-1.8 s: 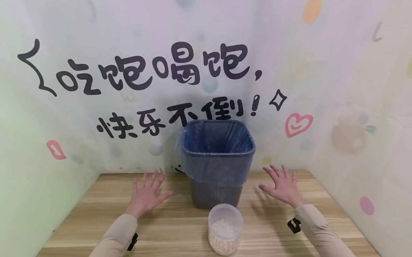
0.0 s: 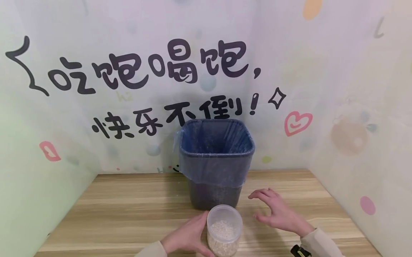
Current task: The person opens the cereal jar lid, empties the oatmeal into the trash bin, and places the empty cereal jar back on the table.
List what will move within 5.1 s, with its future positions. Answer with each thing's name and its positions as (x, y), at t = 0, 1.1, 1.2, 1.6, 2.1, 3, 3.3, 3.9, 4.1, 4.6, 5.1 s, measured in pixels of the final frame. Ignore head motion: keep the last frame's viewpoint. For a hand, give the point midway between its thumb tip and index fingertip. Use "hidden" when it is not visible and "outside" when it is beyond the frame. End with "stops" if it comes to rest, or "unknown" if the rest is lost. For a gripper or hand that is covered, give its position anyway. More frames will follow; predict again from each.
clear plastic oatmeal jar: (223, 235) (226, 238) (226, 237) (220, 228) (216, 222) stops
round translucent jar lid: (225, 222) (227, 228) (227, 227) (225, 215) (225, 209) (226, 213) stops
left hand: (215, 233) (223, 232) (223, 231) (217, 223) (215, 217) (218, 220) (218, 219) (219, 216) (220, 217) (221, 211) (222, 217)
right hand: (251, 206) (247, 207) (248, 206) (243, 196) (222, 198) (217, 208) (216, 208) (215, 209) stops

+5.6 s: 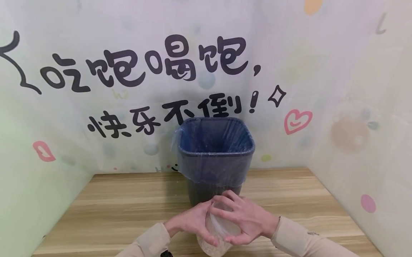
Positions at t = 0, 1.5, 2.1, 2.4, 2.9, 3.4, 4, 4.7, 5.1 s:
clear plastic oatmeal jar: (216, 230) (207, 224) (205, 228) (204, 231) (204, 230) (202, 230) (199, 230) (191, 227) (191, 229)
round translucent jar lid: (225, 221) (222, 220) (221, 225) (222, 228) (220, 222) (219, 223) (223, 222) (245, 227) (248, 229)
left hand: (223, 221) (215, 221) (213, 224) (213, 225) (214, 223) (212, 225) (207, 227) (195, 224) (194, 227)
right hand: (214, 223) (214, 221) (215, 233) (216, 235) (211, 219) (211, 225) (217, 229) (238, 232) (241, 234)

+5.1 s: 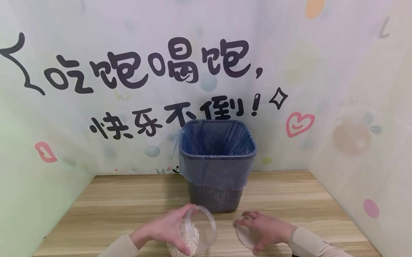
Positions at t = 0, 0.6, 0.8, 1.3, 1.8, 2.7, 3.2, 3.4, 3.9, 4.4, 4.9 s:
clear plastic oatmeal jar: (192, 233) (189, 232) (188, 232) (185, 232) (179, 231) (166, 228) (161, 227) (159, 225) (156, 214) (150, 197) (149, 165)
left hand: (196, 230) (191, 231) (191, 230) (185, 230) (179, 230) (167, 225) (163, 223) (162, 220) (159, 209) (151, 191) (152, 158)
right hand: (243, 238) (244, 228) (246, 219) (253, 187) (259, 159) (252, 133) (247, 135) stops

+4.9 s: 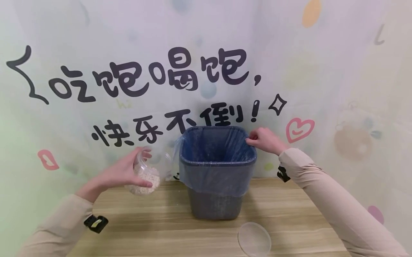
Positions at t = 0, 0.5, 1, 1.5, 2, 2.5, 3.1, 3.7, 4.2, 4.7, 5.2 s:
clear plastic oatmeal jar: (149, 172) (163, 143) (170, 133) (173, 131) (174, 130) (173, 129) (175, 128) (176, 128) (177, 128) (181, 128) (182, 128)
left hand: (152, 166) (165, 140) (173, 130) (177, 130) (179, 128) (179, 128) (180, 127) (181, 127) stops

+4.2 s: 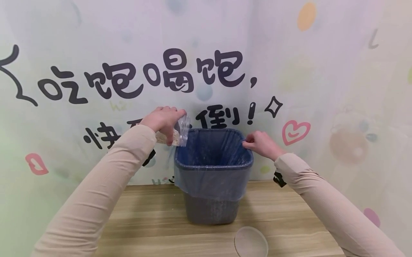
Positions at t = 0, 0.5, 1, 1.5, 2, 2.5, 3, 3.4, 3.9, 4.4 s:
clear plastic oatmeal jar: (173, 131) (176, 131) (178, 130) (178, 131) stops

